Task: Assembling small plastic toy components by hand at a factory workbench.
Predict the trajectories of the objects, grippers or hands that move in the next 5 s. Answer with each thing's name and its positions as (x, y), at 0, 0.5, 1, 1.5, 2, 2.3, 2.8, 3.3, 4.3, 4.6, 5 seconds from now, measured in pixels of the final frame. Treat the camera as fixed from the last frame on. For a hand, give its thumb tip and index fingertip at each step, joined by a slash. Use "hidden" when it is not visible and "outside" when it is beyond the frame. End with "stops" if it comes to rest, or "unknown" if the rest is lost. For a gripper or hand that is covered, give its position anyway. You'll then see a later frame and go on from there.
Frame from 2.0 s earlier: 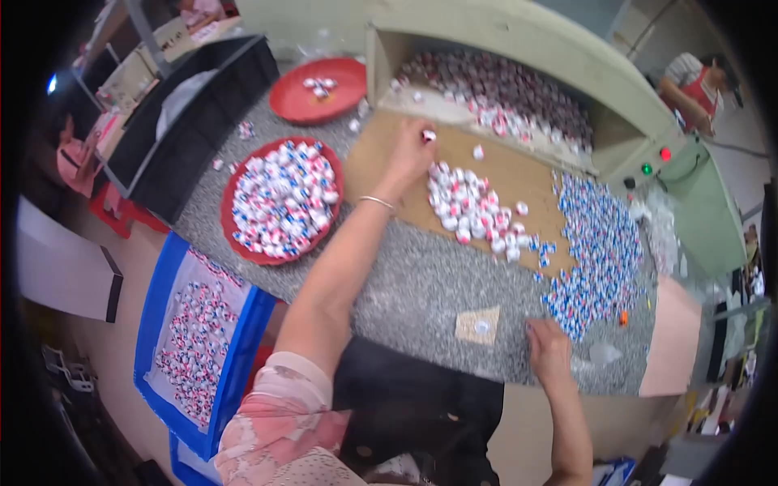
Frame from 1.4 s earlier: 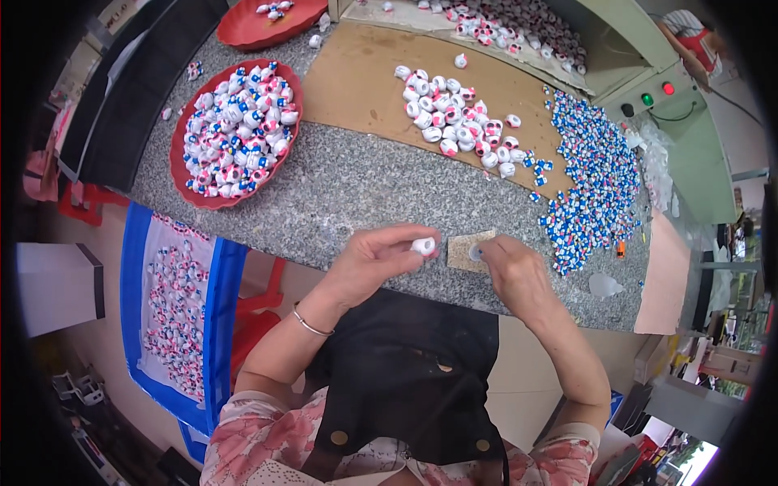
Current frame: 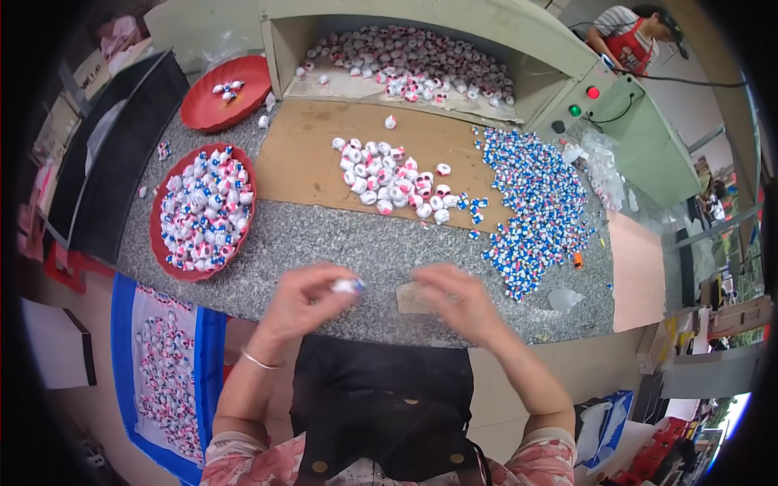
white and pink toy head: (338, 143) (338, 143) (348, 179) (360, 219) (381, 299) (395, 300) (422, 324) (369, 302) hidden hidden hidden
small blue toy body: hidden hidden (470, 295) (469, 301) (449, 297) (436, 295) (433, 323) (384, 301) hidden hidden hidden
left hand: (341, 292)/(346, 278) (237, 187)/(231, 163) (362, 157)/(367, 148) (352, 221)/(362, 204) (383, 314)/(388, 287) (398, 314)/(398, 289) (419, 328)/(434, 314) (367, 307)/(378, 295) (341, 165)/(358, 154) (321, 133)/(326, 122) (341, 234)/(350, 211)
right hand: (429, 289)/(422, 272) (489, 243)/(482, 238) (472, 297)/(468, 287) (473, 309)/(472, 298) (443, 297)/(436, 291) (444, 299)/(436, 292) (436, 325)/(431, 317) (434, 301)/(431, 287) (471, 303)/(468, 292) (464, 296)/(468, 295) (454, 294)/(458, 291)

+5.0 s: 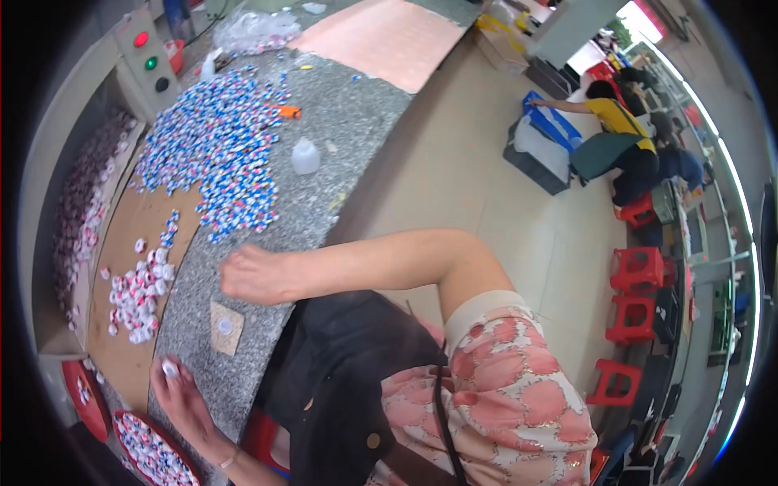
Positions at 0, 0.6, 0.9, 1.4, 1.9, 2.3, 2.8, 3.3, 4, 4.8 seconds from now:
white and pink toy head: (169, 368) (206, 393) (226, 383) (218, 363) (230, 345) (241, 354) (164, 431) hidden hidden hidden
small blue toy body: hidden hidden (246, 281) (238, 305) (230, 331) (241, 347) (157, 420) hidden hidden hidden
white and pink toy head: (109, 345) (109, 345) (109, 345) (109, 345) (109, 345) (109, 345) (109, 345) (109, 345) (169, 367) (224, 350)
small blue toy body: hidden hidden hidden hidden hidden hidden hidden (230, 243) (231, 305) (222, 326)
left hand: (169, 374)/(157, 354) (212, 392)/(194, 375) (235, 387)/(215, 375) (230, 368)/(207, 359) (241, 350)/(216, 343) (240, 356)/(239, 333) (171, 425)/(155, 418) (132, 430)/(114, 426) (177, 366)/(163, 353) (238, 352)/(215, 346)
right hand: (241, 289)/(241, 282) (251, 280)/(247, 276) (253, 280)/(246, 276) (233, 309)/(226, 316) (232, 329)/(229, 327) (245, 349)/(238, 349) (223, 244)/(215, 242) (237, 239)/(230, 238) (233, 297)/(226, 296) (227, 326)/(220, 324)

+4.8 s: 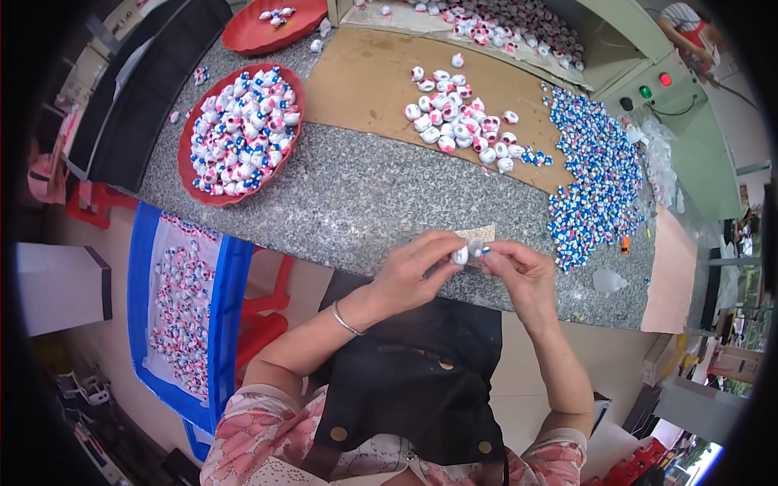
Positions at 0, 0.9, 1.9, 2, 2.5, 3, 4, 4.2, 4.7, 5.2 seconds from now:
white and pink toy head: (459, 255) (359, 177) hidden hidden hidden hidden hidden hidden hidden hidden
small blue toy body: (484, 250) (374, 172) hidden hidden hidden hidden hidden hidden hidden hidden
white and pink toy head: hidden hidden (406, 107) (403, 119) (417, 212) (429, 240) (460, 277) (465, 266) (458, 221) (240, 34)
small blue toy body: hidden hidden hidden hidden (517, 254) (479, 246) (469, 281) (474, 269) (468, 225) hidden
left hand: (454, 266)/(462, 244) (353, 190)/(361, 166) (406, 114)/(410, 104) (409, 129)/(413, 117) (404, 218)/(421, 198) (427, 257)/(434, 227) (456, 276)/(476, 265) (458, 267)/(477, 258) (451, 219)/(467, 208) (244, 30)/(248, 37)
right hand: (487, 257)/(483, 246) (542, 225)/(543, 212) (514, 258)/(511, 247) (516, 258)/(513, 248) (520, 259)/(522, 250) (493, 253)/(486, 249) (473, 286)/(473, 277) (474, 277)/(475, 269) (476, 252)/(476, 218) (542, 272)/(543, 256)

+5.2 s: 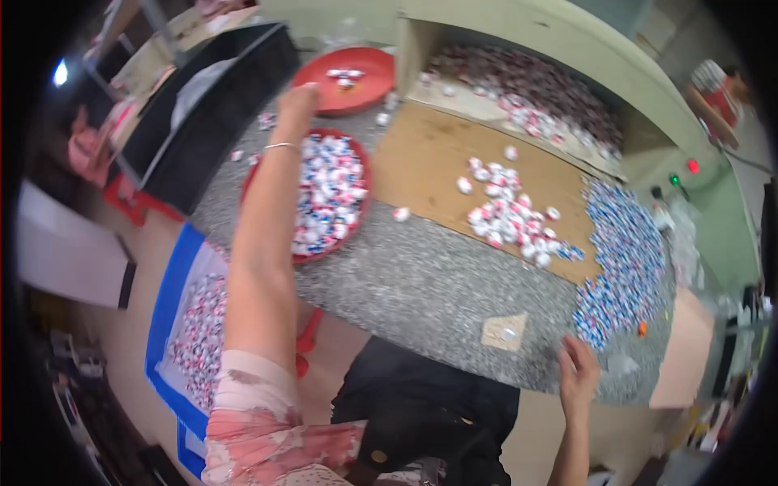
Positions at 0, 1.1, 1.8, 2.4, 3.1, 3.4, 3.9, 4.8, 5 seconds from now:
white and pink toy head: (311, 86) (328, 99) stops
white and pink toy head: (401, 214) hidden (439, 237) (466, 307) (455, 293) (465, 296) (497, 310) (686, 300) (674, 290)
left hand: (316, 84)/(319, 92) (421, 234)/(422, 212) (431, 248)/(436, 226) (457, 307)/(476, 287) (450, 298)/(466, 279) (458, 301)/(475, 281) (491, 321)/(503, 299) (495, 302)/(501, 299) (466, 281)/(472, 280)
right hand: (562, 354)/(566, 340) (579, 303)/(578, 298) (548, 346)/(550, 341) (549, 345)/(550, 336) (551, 340)/(552, 334) (550, 341)/(551, 335) (550, 338)/(555, 324) (674, 303)/(678, 286) (667, 288)/(668, 277)

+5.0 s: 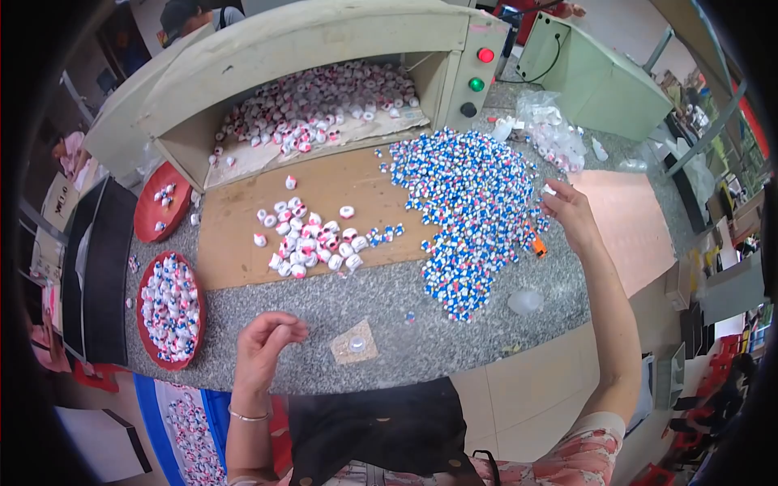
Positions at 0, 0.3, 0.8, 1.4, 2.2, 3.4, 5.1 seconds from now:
white and pink toy head: (550, 191) (562, 83) hidden hidden hidden hidden hidden
small blue toy body: (410, 316) (410, 316) (410, 316) (409, 320) (408, 326) (353, 360) hidden
white and pink toy head: hidden hidden hidden hidden (288, 275) (352, 363) hidden
left hand: (284, 326)/(290, 322) (248, 310)/(253, 307) (249, 312)/(256, 308) (269, 354)/(276, 350) (292, 284)/(285, 264) (353, 371)/(348, 352) (306, 284)/(309, 270)
right hand: (543, 192)/(542, 180) (557, 92)/(557, 84) (581, 143)/(577, 133) (427, 323)/(416, 313) (417, 326)/(412, 318) (366, 360)/(361, 355) (421, 337)/(413, 334)

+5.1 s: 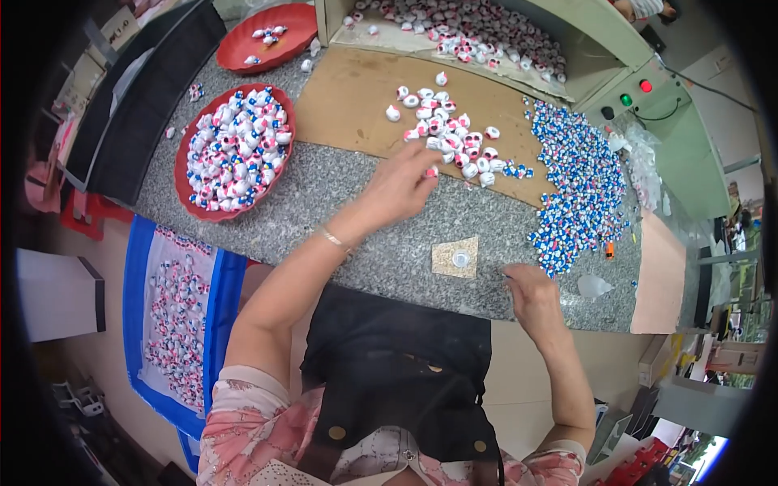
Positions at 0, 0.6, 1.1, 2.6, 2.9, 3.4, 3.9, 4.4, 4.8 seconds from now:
white and pink toy head: (430, 171) (409, 267) (415, 260) (329, 209) (216, 159) hidden hidden hidden hidden
small blue toy body: hidden (497, 272) (466, 261) (341, 205) hidden hidden hidden hidden hidden
white and pink toy head: (393, 113) (393, 113) (393, 113) (393, 113) (393, 113) (393, 113) (393, 133) (424, 261) (410, 265)
small blue toy body: hidden hidden hidden hidden (537, 270) (527, 266) (517, 267) (506, 269) (466, 258)
left hand: (422, 178)/(434, 166) (405, 276)/(415, 257) (411, 271)/(419, 246) (330, 219)/(335, 200) (216, 163)/(213, 144) (358, 123)/(368, 104) (376, 136)/(383, 124) (423, 271)/(433, 245) (413, 281)/(423, 253)
right hand: (508, 277)/(505, 270) (500, 275)/(498, 265) (475, 266)/(471, 259) (525, 277)/(526, 266) (540, 277)/(543, 274) (528, 276)/(532, 266) (497, 283)/(494, 272) (510, 275)/(508, 266) (477, 266)/(471, 256)

